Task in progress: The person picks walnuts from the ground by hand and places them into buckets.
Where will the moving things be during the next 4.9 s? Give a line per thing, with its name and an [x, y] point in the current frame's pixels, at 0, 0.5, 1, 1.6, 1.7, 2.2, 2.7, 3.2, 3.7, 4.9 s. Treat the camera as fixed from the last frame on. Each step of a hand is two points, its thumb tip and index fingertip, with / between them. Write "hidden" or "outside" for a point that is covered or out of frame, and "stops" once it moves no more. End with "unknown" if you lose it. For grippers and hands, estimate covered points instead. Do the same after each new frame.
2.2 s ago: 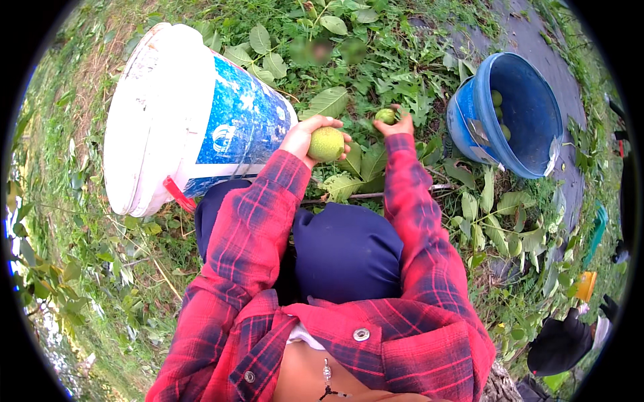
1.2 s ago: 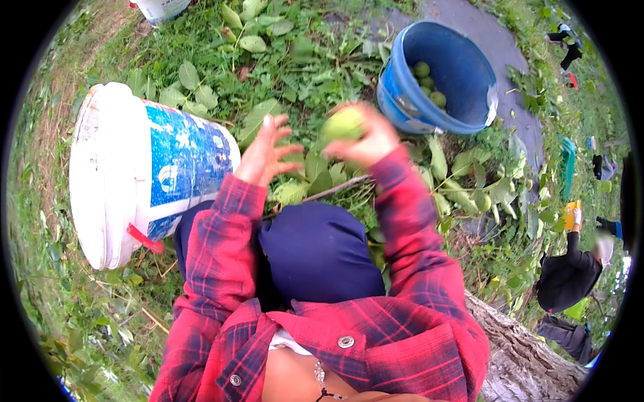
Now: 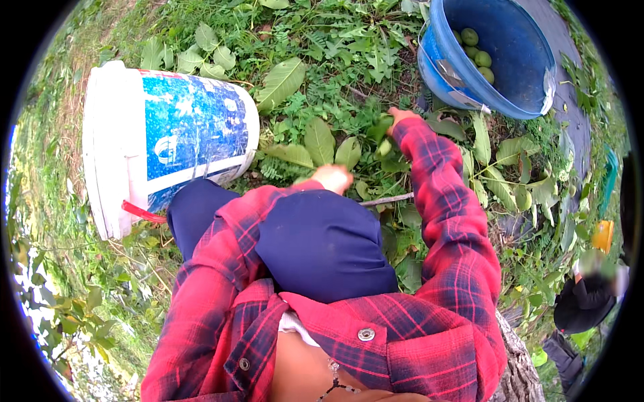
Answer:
blue plastic bucket: [487, 58] [487, 58] [487, 58] [487, 58] [487, 58] [487, 58] [487, 58] [487, 58] [487, 58] [500, 54]
green walnut: hidden [442, 120] [507, 110] [529, 149] [529, 145] [512, 73] hidden hidden hidden hidden
green walnut: hidden [331, 142] [352, 86] hidden hidden hidden hidden hidden hidden hidden
leafy walnut sprig: [380, 136] [406, 169] [445, 172] [494, 116] [493, 125] [216, 72] [240, 82] [246, 83] hidden hidden
large compound walnut leaf: [495, 169] [495, 169] [495, 169] [495, 169] [495, 169] [495, 169] [495, 169] [495, 169] [455, 144] [523, 159]
green walnut: hidden hidden hidden hidden hidden hidden hidden hidden [520, 195] [595, 99]
green walnut: [523, 199] [523, 199] [523, 199] [523, 199] [523, 199] [523, 199] [523, 199] [523, 199] [523, 199] [590, 103]
left hand: [340, 187]/[343, 179] [329, 153]/[327, 132] [354, 86]/[347, 73] [434, 76]/[429, 65] [441, 108]/[434, 80] [242, 94]/[235, 66] [275, 122]/[274, 102] [283, 124]/[282, 111] [337, 81]/[346, 65] [508, 116]/[497, 102]
right hand: [388, 127]/[392, 113] [443, 136]/[442, 96] [495, 117]/[541, 94] [546, 116]/[549, 104] [548, 110]/[537, 86] [503, 39]/[518, 34] [312, 202]/[308, 194] [385, 169]/[386, 139] [442, 173]/[441, 157] [574, 101]/[589, 98]

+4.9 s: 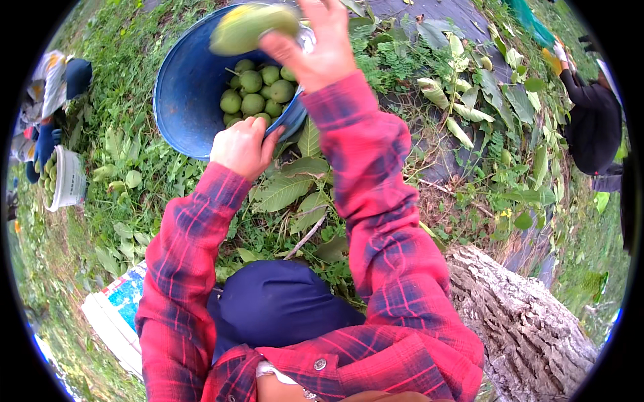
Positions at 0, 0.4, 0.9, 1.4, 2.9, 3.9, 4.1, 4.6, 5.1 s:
blue plastic bucket: [231, 85] [232, 105] [235, 82] [230, 80] [236, 76] [232, 83] [234, 83] [238, 85] [237, 92]
fallen branch with leaves: [307, 236] [317, 219] [367, 149] [534, 134] hidden hidden hidden hidden hidden
leafy twig: hidden hidden hidden [445, 113] [503, 92] hidden hidden hidden hidden
left hand: [280, 130]/[259, 134] [280, 125]/[258, 128] [272, 123]/[251, 130] [268, 125]/[250, 135] [284, 124]/[264, 135] [275, 139]/[256, 144] [271, 144]/[254, 148] [275, 147]/[258, 147] [274, 156]/[257, 155]
right hand: [284, 41]/outside [304, 247]/[299, 242] [431, 199]/[433, 187] [530, 155]/[534, 155] [474, 99]/[476, 91] [351, 41]/[347, 45] [333, 43]/[336, 39] [369, 6]/[376, 3] [304, 32]/[302, 18]

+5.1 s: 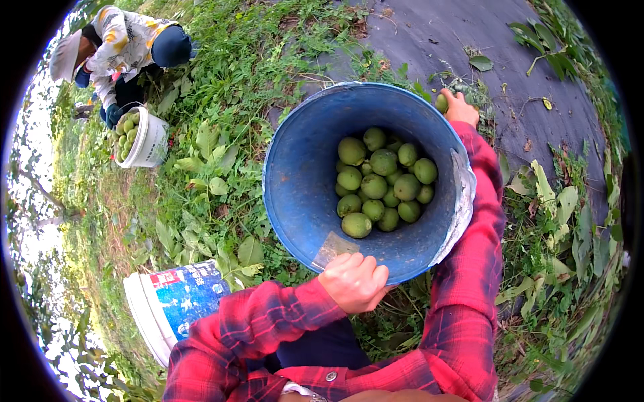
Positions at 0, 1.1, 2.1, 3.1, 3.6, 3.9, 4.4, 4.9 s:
blue plastic bucket: [368, 183] [409, 221] [411, 216] [403, 214] [356, 189] [359, 194] [362, 217] [359, 218]
green walnut: hidden hidden [558, 337] [536, 345] [407, 287] [397, 285] [389, 284] [431, 352]
yellowish green walnut: hidden hidden hidden [559, 337] [548, 248] [491, 206] [473, 285] [453, 335]
left hand: [383, 282]/[369, 281] [385, 261]/[368, 263] [380, 259]/[364, 262] [382, 259]/[365, 261] [397, 257]/[380, 248] [402, 263]/[392, 233] [402, 275]/[390, 246] [403, 265]/[394, 243]
right hand: [447, 110]/[449, 91] [574, 300]/[577, 296] [564, 343]/[564, 336] [556, 354]/[573, 331] [556, 277]/[560, 234] [521, 226]/[522, 195] [388, 283]/[398, 271] [431, 337]/[462, 312]

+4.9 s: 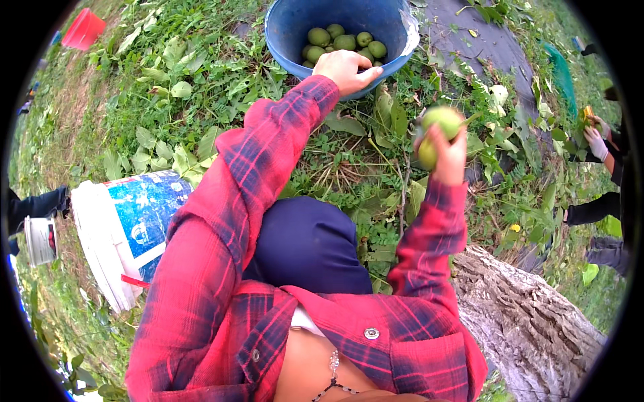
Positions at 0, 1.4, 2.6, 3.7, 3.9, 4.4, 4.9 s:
blue plastic bucket: [341, 42] [359, 47] [340, 31] [351, 36] [346, 38] stops
bunch of fallen leaves: [495, 100] [495, 100] [472, 111] hidden hidden hidden hidden
thin wooden stick: [404, 196] hidden hidden [393, 194] [390, 201] [408, 196] [433, 206]
left hand: [380, 72]/[367, 69] [136, 177]/[121, 157] [337, 76]/[336, 67] [346, 85]/[329, 79] [347, 89]/[334, 83] [370, 87]/[352, 83] [242, 168]/[242, 139]
right hand: [424, 120]/[439, 104] [537, 172]/[535, 168] [461, 144]/[463, 146] [376, 221]/[384, 222] [375, 227]/[385, 225] [388, 226]/[398, 226] outside

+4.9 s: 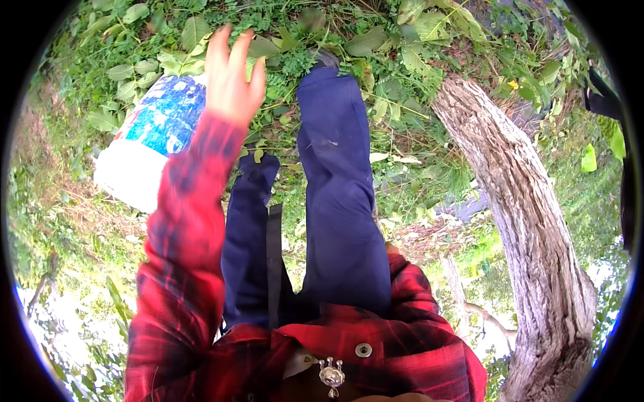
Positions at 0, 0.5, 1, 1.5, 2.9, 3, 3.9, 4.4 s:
white bucket with blue label: [151, 143] [152, 158] [147, 162] [131, 181] [131, 197] [131, 197] [176, 182] [275, 136]
thin wooden stick: [429, 45] [472, 79] outside hidden [30, 162] [34, 134] [43, 191] [134, 184]
left hand: [253, 55]/[244, 33] [190, 174]/[169, 188] [202, 171]/[184, 183] [183, 172]/[167, 183] [76, 130]/[74, 120] [84, 110]/[84, 99] [242, 159]/[254, 146] [325, 99]/[343, 79]
right hand: [385, 221]/[392, 221] [405, 101]/[403, 110] [380, 47]/[396, 45] unknown

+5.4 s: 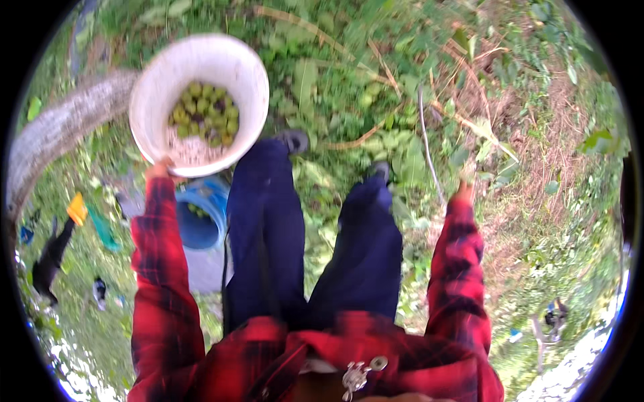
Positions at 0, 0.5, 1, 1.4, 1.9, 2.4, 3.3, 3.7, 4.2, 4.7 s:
white bucket with blue label: [199, 106] [210, 137] stops
large green walnut: hidden hidden [372, 81] [425, 97] [369, 72] [239, 127] [229, 215] [232, 208] [193, 253] hidden
green walnut: hidden hidden [384, 93] [425, 116] [379, 96] [266, 140] [246, 221] [236, 190] [222, 176] [195, 148]
green walnut with stem: hidden [350, 102] [350, 102] [368, 93] [318, 105] [260, 160] [243, 230] [248, 236] [206, 263] hidden
left hand: [170, 160]/[172, 160] [163, 210]/[168, 203] [277, 155]/[279, 151] [366, 96]/[370, 90] [331, 113]/[326, 95] [273, 166]/[268, 139] [220, 225]/[224, 196] [224, 224]/[226, 204] [195, 265]/[188, 253] [215, 228]/[211, 229]
right hand: [455, 187]/[456, 171] [367, 90]/[375, 67] [374, 83]/[371, 72] [438, 100]/[420, 90] [391, 65]/[355, 65] [248, 125]/[217, 117] [219, 230]/[213, 224] [215, 203]/[198, 195] [207, 167]/[204, 180] [197, 152]/[182, 142]

